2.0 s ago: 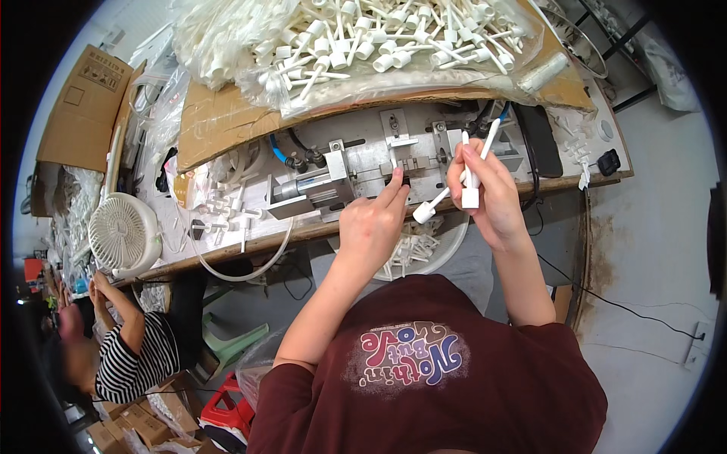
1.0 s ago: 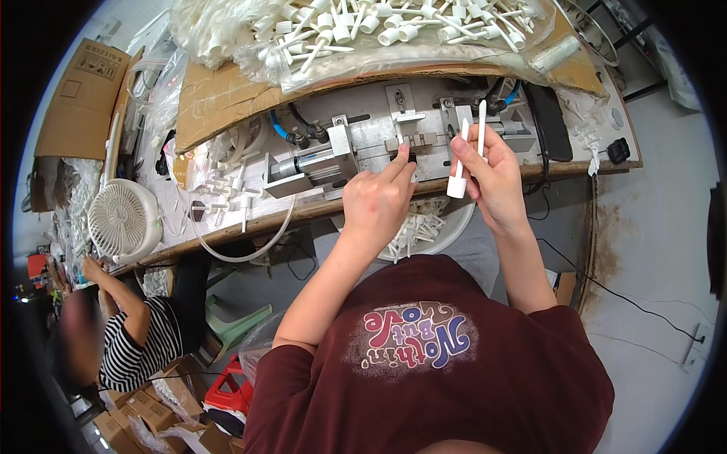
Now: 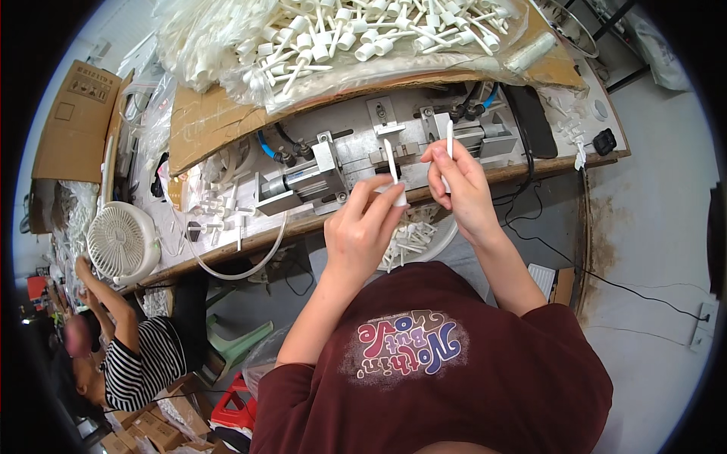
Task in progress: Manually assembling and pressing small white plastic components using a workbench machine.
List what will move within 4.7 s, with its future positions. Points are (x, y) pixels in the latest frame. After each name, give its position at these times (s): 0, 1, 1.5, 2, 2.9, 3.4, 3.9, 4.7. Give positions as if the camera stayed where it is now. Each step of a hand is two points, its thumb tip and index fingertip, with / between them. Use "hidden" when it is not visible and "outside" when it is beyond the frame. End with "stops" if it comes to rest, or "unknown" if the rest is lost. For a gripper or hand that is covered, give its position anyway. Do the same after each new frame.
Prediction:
white plastic stem with cap: (394, 176) (384, 154) hidden hidden hidden hidden hidden hidden
white plastic stem with cap: (450, 148) (427, 175) (385, 173) (384, 147) hidden hidden hidden hidden
white plastic stem with cap: hidden hidden hidden hidden (394, 175) (384, 152) (383, 153) hidden
white plastic stem with cap: hidden hidden hidden hidden (431, 81) (474, 137) (434, 184) (385, 150)
white plastic stem with cap: hidden hidden hidden hidden (434, 103) (441, 141) (447, 176) (449, 161)
left hand: (401, 207)/(399, 188) (409, 203)/(408, 176) (392, 204)/(388, 186) (394, 193)/(393, 181) (395, 200)/(388, 162) (399, 192)/(398, 176) (401, 199)/(399, 178) (394, 196)/(395, 176)
right hand: (440, 146)/(423, 160) (430, 160)/(420, 163) (408, 49)/(400, 29) (391, 49)/(378, 35) (419, 102)/(404, 103) (439, 132)/(437, 120) (436, 169)/(427, 145) (428, 171)/(433, 141)

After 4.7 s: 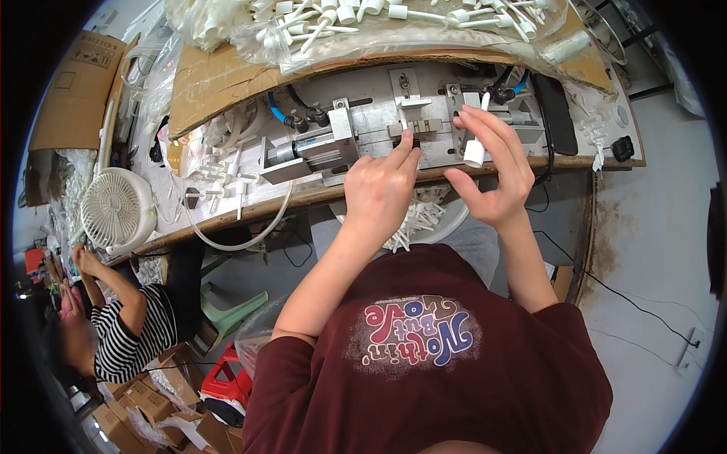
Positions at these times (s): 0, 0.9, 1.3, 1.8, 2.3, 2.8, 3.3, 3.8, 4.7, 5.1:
white plastic stem with cap: (404, 124) (416, 186) hidden hidden hidden hidden hidden hidden hidden hidden
white plastic stem with cap: (477, 143) (415, 134) (402, 123) (402, 119) hidden hidden hidden hidden hidden hidden
white plastic stem with cap: hidden hidden hidden hidden hidden hidden hidden (386, 128) (396, 150) (404, 124)
white plastic stem with cap: hidden hidden hidden hidden hidden hidden hidden hidden (448, 151) (465, 155)
white plastic stem with cap: hidden hidden hidden hidden hidden hidden hidden (419, 108) (486, 148) (496, 151)
left hand: (409, 173)/(413, 152) (415, 232)/(417, 210) (431, 243)/(429, 220) (420, 230)/(418, 217) (399, 223)/(404, 212) (407, 229)/(410, 221) (418, 229)/(422, 222) (383, 157)/(364, 112) (402, 177)/(401, 154) (409, 173)/(411, 154)
right hand: (452, 151)/(463, 120) (431, 177)/(428, 159) (423, 172)/(417, 159) (417, 168)/(413, 158) (414, 43)/(405, 11) (413, 15)/outside (409, 8)/outside (398, 111)/(392, 80) (458, 142)/(456, 127) (469, 145)/(471, 125)

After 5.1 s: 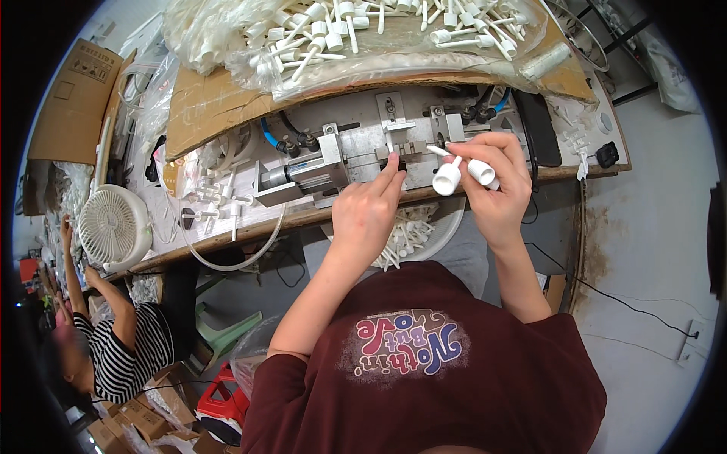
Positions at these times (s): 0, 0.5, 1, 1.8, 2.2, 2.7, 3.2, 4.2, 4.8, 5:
white plastic stem with cap: (449, 175) (444, 197) (415, 199) (390, 147) (390, 149) (394, 162) hidden hidden hidden hidden
white plastic stem with cap: (478, 169) (459, 181) (437, 189) (436, 171) (430, 174) (426, 189) (393, 160) (390, 146) hidden hidden
white plastic stem with cap: (492, 183) hidden hidden (469, 182) (465, 185) (424, 155) (460, 184) (443, 170) (394, 162) (391, 153)
left hand: (397, 194)/(398, 175) (397, 195)/(397, 176) (419, 231)/(419, 199) (398, 192)/(400, 176) (396, 191)/(398, 177) (424, 211)/(420, 173) (402, 202)/(399, 183) (399, 192)/(397, 176) (414, 256)/(413, 229) (419, 256)/(416, 233)
right hand: (452, 165)/(453, 146) (450, 175)/(441, 155) (440, 185)/(426, 155) (450, 163)/(447, 152) (444, 167)/(441, 159) (438, 185)/(432, 169) (443, 169)/(443, 155) (431, 191)/(443, 161) (405, 199)/(403, 184) (403, 192)/(403, 180)

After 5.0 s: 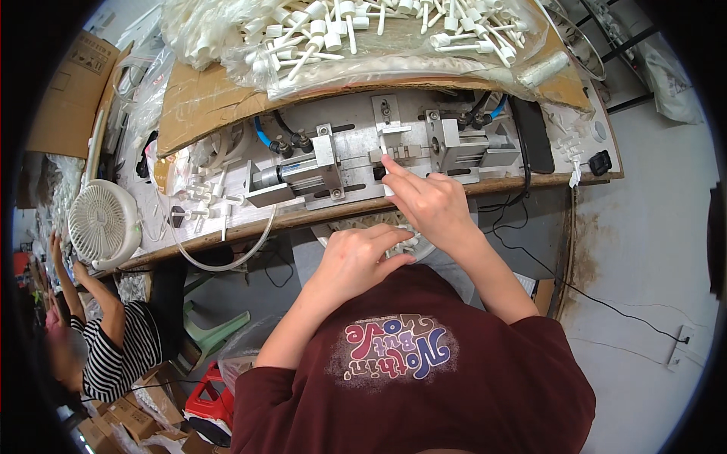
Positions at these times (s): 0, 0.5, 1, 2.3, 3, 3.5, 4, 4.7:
white plastic stem with cap: hidden hidden hidden (374, 25) (397, 157) (388, 174) (385, 150) (388, 173)
white plastic stem with cap: hidden hidden hidden hidden (424, 144) (447, 179) (436, 192) (412, 194)
white plastic stem with cap: hidden hidden hidden hidden (447, 183) (454, 201) (447, 209) (436, 210)
white plastic stem with cap: hidden hidden hidden hidden (450, 150) (481, 163) (470, 166) (454, 168)
left hand: (410, 260)/(408, 238) (413, 264)/(415, 250) (393, 245)/(397, 230) (395, 251)/(404, 241) (398, 180)/(390, 150) (388, 207)/(389, 185) (390, 195)/(392, 181) (417, 223)/(415, 200)
right hand: (396, 196)/(396, 184) (395, 195)/(393, 183) (397, 199)/(397, 185) (386, 35)/(393, 22) (415, 157)/(412, 140) (456, 156)/(438, 158) (446, 162)/(434, 169) (431, 168)/(422, 180)

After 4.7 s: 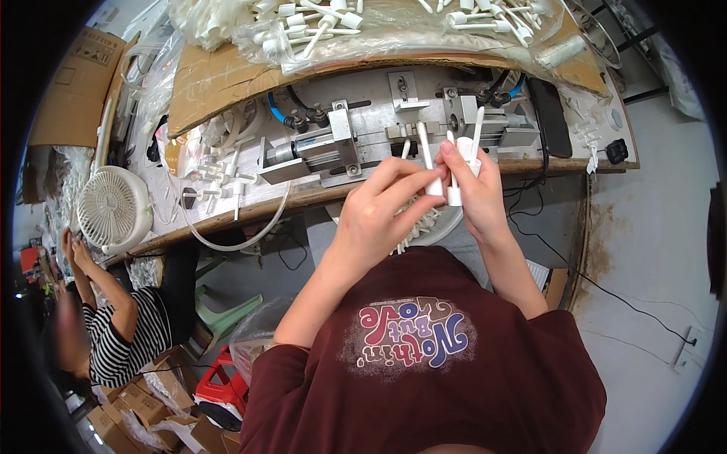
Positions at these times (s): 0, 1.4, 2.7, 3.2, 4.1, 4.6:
white plastic stem with cap: (431, 170) (402, 132) hidden hidden hidden hidden
white plastic stem with cap: (454, 187) (470, 183) (407, 150) (402, 129) hidden hidden
white plastic stem with cap: (473, 145) (501, 150) (510, 189) (508, 177) (403, 130) (401, 121)
left hand: (436, 200)/(434, 176) (407, 181)/(408, 158) (410, 182)/(414, 161) (406, 176)/(408, 159) stops
right hand: (449, 144)/(440, 158) (478, 142)/(455, 155) (465, 164)/(461, 176) (464, 169)/(448, 176) outside outside

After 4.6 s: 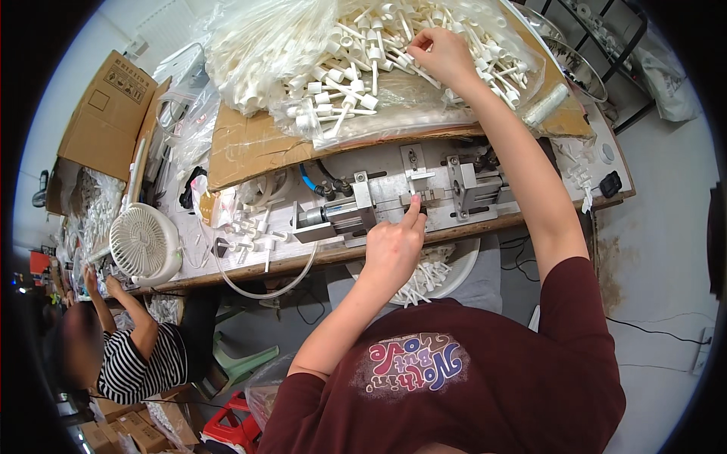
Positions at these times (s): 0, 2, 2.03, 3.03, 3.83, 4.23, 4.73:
white plastic stem with cap: hidden (473, 247) (464, 254) (429, 261) (415, 221) (414, 193) (414, 190)
left hand: (417, 235)/(418, 220) (446, 254)/(450, 230) (445, 253)/(450, 235) (422, 236)/(406, 259) (417, 247)/(417, 227) (419, 236)/(421, 221) (419, 233)/(421, 218)
right hand: (407, 51)/(413, 48) (499, 235)/(497, 229) (486, 244)/(485, 238) (441, 266)/(443, 262) (477, 129)/(476, 114) (468, 83)/(459, 79) (449, 100)/(444, 88)

